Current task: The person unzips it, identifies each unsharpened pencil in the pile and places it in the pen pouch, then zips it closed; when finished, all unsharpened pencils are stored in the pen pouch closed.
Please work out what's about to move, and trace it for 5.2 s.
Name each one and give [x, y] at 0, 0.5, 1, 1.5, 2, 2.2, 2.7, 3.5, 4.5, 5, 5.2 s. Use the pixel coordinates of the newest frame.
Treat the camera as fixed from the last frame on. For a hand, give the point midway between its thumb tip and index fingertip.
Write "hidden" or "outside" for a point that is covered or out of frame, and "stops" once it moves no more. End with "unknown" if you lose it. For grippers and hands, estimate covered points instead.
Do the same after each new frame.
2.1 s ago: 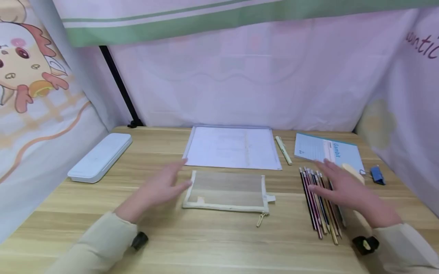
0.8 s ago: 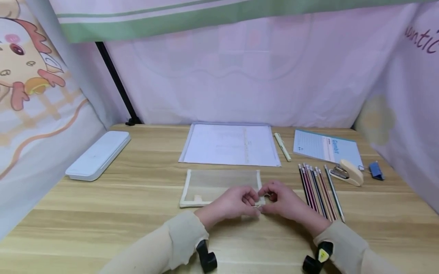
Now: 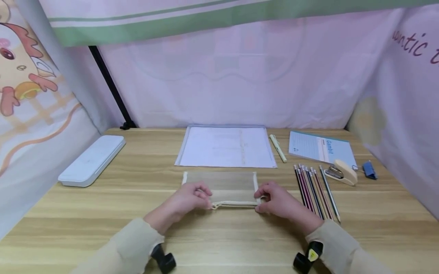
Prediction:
mesh zippered pen pouch: [220, 190] [219, 191] [220, 189] [222, 189] [223, 188] [222, 188] [219, 185] [218, 181] [219, 179] stops
gold unsharpened pencil: hidden hidden hidden hidden hidden [325, 199] [324, 198] hidden [230, 179] stops
left hand: [208, 200] [168, 205] [211, 195] [216, 198] [213, 193] [211, 190] [208, 188] [209, 186] stops
right hand: [252, 203] [254, 203] [254, 199] [253, 196] [307, 176] [317, 184] [315, 196] unknown

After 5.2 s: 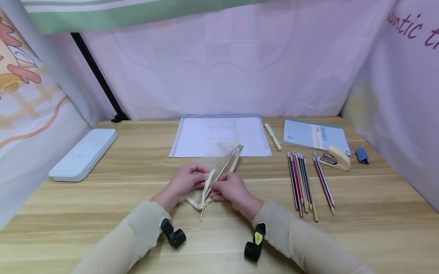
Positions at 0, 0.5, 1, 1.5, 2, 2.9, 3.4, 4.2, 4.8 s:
gold unsharpened pencil: [311, 190] [311, 190] [311, 190] [306, 190] [280, 173] [220, 174] [220, 176] stops
right hand: [210, 183] [251, 171] [304, 179] [304, 179] [279, 164] [218, 174] [220, 172] [287, 172] [293, 175]

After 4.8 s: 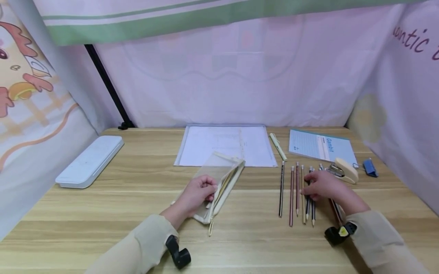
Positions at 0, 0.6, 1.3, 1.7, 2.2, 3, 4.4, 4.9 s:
mesh zippered pen pouch: [219, 184] [219, 184] [219, 184] [220, 186] [222, 189] [223, 192] stops
gold unsharpened pencil: [303, 195] [303, 192] [308, 192] [279, 192] [239, 191] [228, 195] hidden hidden
red sharpened pencil: [297, 190] [297, 190] [297, 190] [297, 190] [297, 190] [297, 190] [305, 194] [307, 197]
dark blue striped sharpened pencil: [308, 196] [317, 198] stops
dark blue striped sharpened pencil: [313, 198] [321, 201] stops
left hand: [214, 188] [214, 188] [214, 188] [217, 189] [224, 190] stops
right hand: [299, 186] [298, 181] [302, 182] [277, 180] [236, 187] [247, 180] [286, 187] [291, 184]

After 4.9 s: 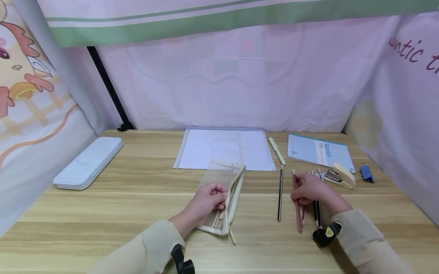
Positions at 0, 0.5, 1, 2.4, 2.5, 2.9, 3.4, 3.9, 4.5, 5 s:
pink unsharpened pencil: [297, 201] [288, 192] [248, 194] [236, 198] [235, 198] [236, 196] [236, 195] [237, 196] [235, 193] [235, 193]
black unsharpened pencil: [281, 193] [281, 193] [281, 193] [281, 193] [281, 193] [280, 193] [284, 193] [284, 194] [244, 190] [237, 194]
right hand: [290, 188] [285, 180] [248, 183] [274, 181] [279, 180] [278, 182] [278, 182] [280, 182] [242, 187] [234, 195]

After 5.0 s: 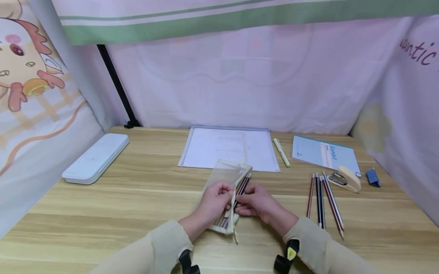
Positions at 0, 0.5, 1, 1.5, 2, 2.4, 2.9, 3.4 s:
mesh zippered pen pouch: [226, 196] [225, 193] [226, 193] [222, 194] [221, 193] [221, 193] [218, 190] [232, 194]
left hand: [230, 192] [229, 188] [231, 191] [227, 228] [224, 228] [223, 227] [222, 226] [216, 227]
right hand: [237, 195] [237, 218] [232, 227] [229, 224] [228, 222] [233, 219] [238, 211] [257, 196]

